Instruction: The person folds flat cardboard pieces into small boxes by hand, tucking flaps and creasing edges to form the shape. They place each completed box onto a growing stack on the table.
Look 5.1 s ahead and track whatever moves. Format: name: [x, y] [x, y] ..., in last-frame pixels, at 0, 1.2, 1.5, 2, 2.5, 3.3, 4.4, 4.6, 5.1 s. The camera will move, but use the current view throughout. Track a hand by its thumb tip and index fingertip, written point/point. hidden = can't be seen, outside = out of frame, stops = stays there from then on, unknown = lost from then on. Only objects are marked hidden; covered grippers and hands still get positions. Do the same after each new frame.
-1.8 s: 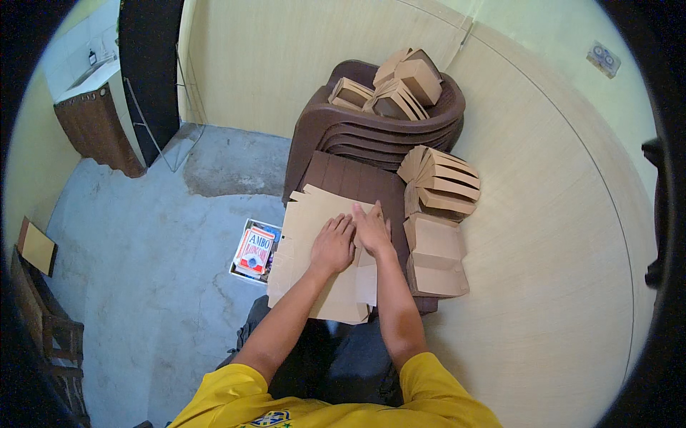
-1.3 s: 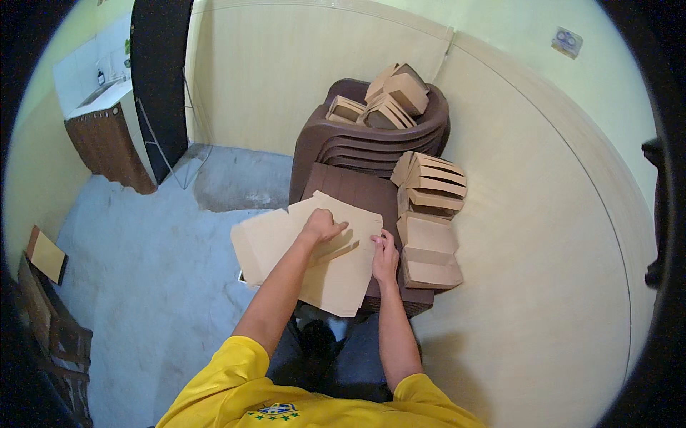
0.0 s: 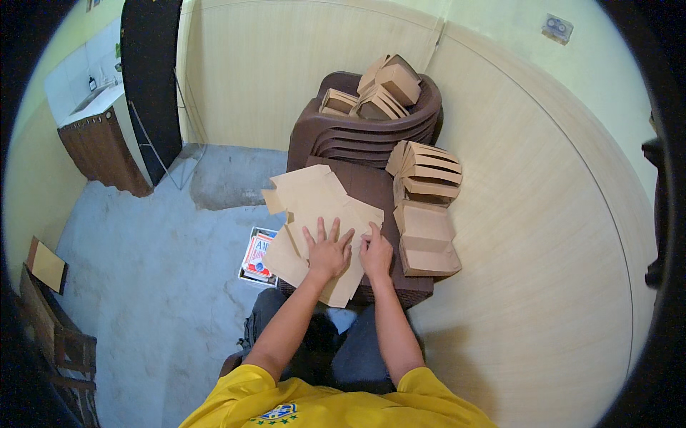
brown die-cut cardboard box blank: [315, 214] [315, 216] [315, 216] [315, 214] [313, 214] [314, 219] [318, 230] stops
left hand: [350, 247]/[351, 229] [307, 261]/[298, 258] [308, 261]/[309, 252] [307, 257]/[310, 253] [303, 259]/[309, 250] [341, 250]/[336, 230] [347, 255]/[348, 242] [346, 259]/[347, 243] [349, 244]/[340, 219]
right hand: [359, 243]/[368, 226] [362, 255]/[358, 246] [354, 248]/[356, 242] [341, 243]/[360, 213] [349, 244]/[364, 216] [357, 253]/[363, 248] [341, 289]/[360, 256] [343, 259]/[358, 238] [355, 232]/[375, 216]

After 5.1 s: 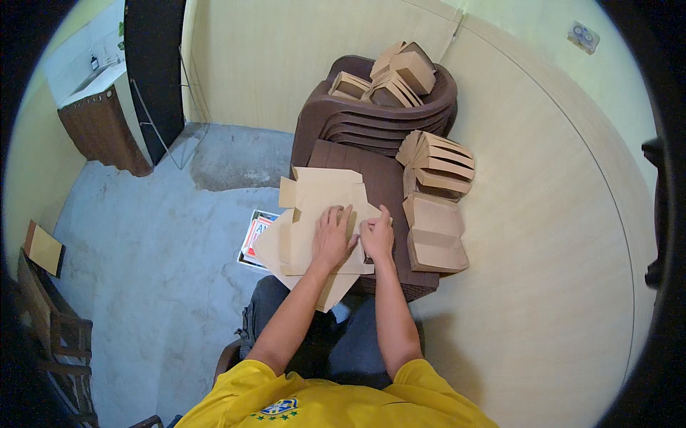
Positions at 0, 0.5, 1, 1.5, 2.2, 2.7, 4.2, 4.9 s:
brown die-cut cardboard box blank: [324, 220] [324, 221] [324, 221] [323, 220] [327, 221] [324, 222] [326, 228] [315, 234]
left hand: [356, 234]/[347, 207] [357, 237]/[339, 205] [351, 237]/[347, 212] [351, 239]/[347, 214] [354, 212]/[346, 184] [351, 217]/[341, 192] [349, 199]/[339, 178] [297, 234]/[292, 225]
right hand: [362, 222]/[383, 206] [362, 208]/[368, 212] [353, 226]/[368, 215] [334, 241]/[358, 216] [363, 190]/[364, 197] [342, 218]/[359, 200] [350, 182]/[368, 169] [359, 256]/[380, 241]

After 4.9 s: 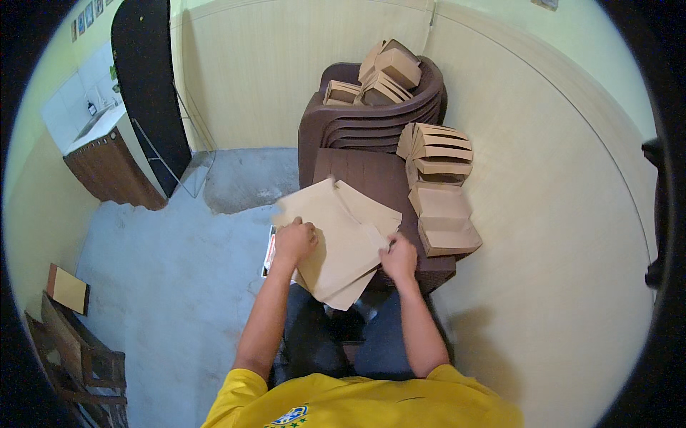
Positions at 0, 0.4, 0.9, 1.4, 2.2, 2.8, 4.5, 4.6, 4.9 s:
brown die-cut cardboard box blank: [330, 238] [339, 239] [350, 235] [355, 235] [353, 231] [350, 236] [355, 232] stops
left hand: [313, 240]/[307, 232] [347, 248]/[345, 216] [361, 248]/[342, 213] [356, 274]/[348, 222] [363, 256]/[353, 219] [362, 252]/[356, 221] [310, 239]/[295, 219] [312, 238]/[298, 218] [334, 234]/[319, 213]
right hand: [375, 252]/[393, 235] [386, 236]/[402, 220] [400, 240]/[389, 226] [414, 231]/[395, 223] [395, 222]/[378, 213] [395, 223]/[371, 215] [404, 232]/[386, 222] [407, 231]/[388, 221] [403, 236]/[385, 222]

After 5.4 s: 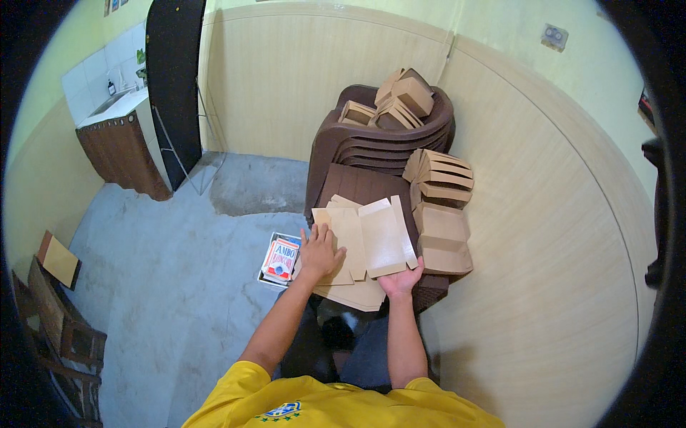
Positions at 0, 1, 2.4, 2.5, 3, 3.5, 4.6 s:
brown die-cut cardboard box blank: [359, 242] [337, 233] [315, 246] [315, 247] [315, 248] [315, 245] [353, 215]
left hand: [337, 246]/[329, 228] [343, 251]/[337, 232] [330, 243]/[332, 227] [331, 244]/[332, 227] [329, 243]/[331, 225] [293, 226]/[289, 231] [343, 264]/[343, 253]
right hand: [424, 255]/[397, 238] [394, 241]/[358, 231] [320, 272]/[340, 243] [321, 271]/[341, 244] [327, 273]/[345, 247] [329, 295]/[351, 259] [369, 259]/[376, 254]

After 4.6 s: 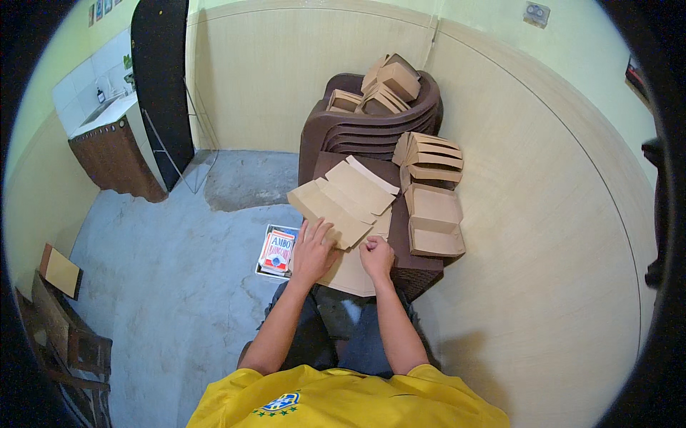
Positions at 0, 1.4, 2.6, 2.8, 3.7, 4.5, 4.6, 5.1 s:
brown die-cut cardboard box blank: [343, 201] [322, 201] [319, 213] [318, 215] [315, 217] [318, 232] [314, 237] [308, 242]
left hand: [336, 250]/[335, 239] [336, 244]/[338, 249] [348, 262]/[346, 259] [346, 265]/[344, 261] [345, 256]/[342, 250] [341, 291]/[345, 269] [345, 290]/[346, 272] [363, 275]/[355, 260]
right hand: [362, 244]/[369, 239] [344, 244]/[352, 235] [354, 259]/[355, 247] [354, 262]/[354, 251] [348, 265]/[347, 250] [355, 261]/[362, 253] [361, 259]/[367, 250] [363, 261]/[366, 253]

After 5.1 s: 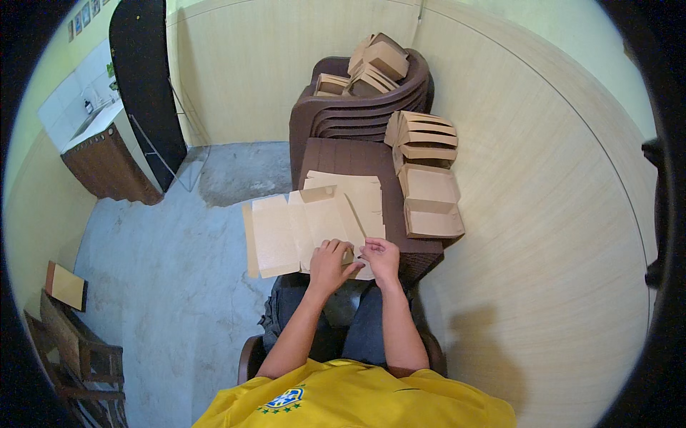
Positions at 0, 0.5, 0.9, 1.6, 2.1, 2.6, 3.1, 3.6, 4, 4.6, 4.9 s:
brown die-cut cardboard box blank: [301, 232] [294, 235] [297, 232] [305, 253] [305, 255] [306, 264] [322, 274] [306, 269] [309, 261] [304, 266] [302, 261]
left hand: [360, 263]/[350, 248] [343, 232]/[341, 231] [334, 228]/[333, 225] [342, 245]/[339, 242] [342, 245]/[342, 240] [345, 241]/[344, 234] [324, 233]/[325, 226] [346, 255]/[346, 234] [343, 278]/[354, 250] [333, 253]/[334, 248] [335, 251]/[338, 247]
right hand: [359, 248]/[362, 239] [353, 257]/[366, 252] [349, 237]/[352, 240] [352, 243]/[355, 245] [348, 248]/[354, 242] [355, 240]/[357, 240] [337, 266]/[336, 234] [347, 258]/[357, 227] [349, 252]/[358, 236] [348, 255]/[348, 233] [351, 248]/[354, 231]

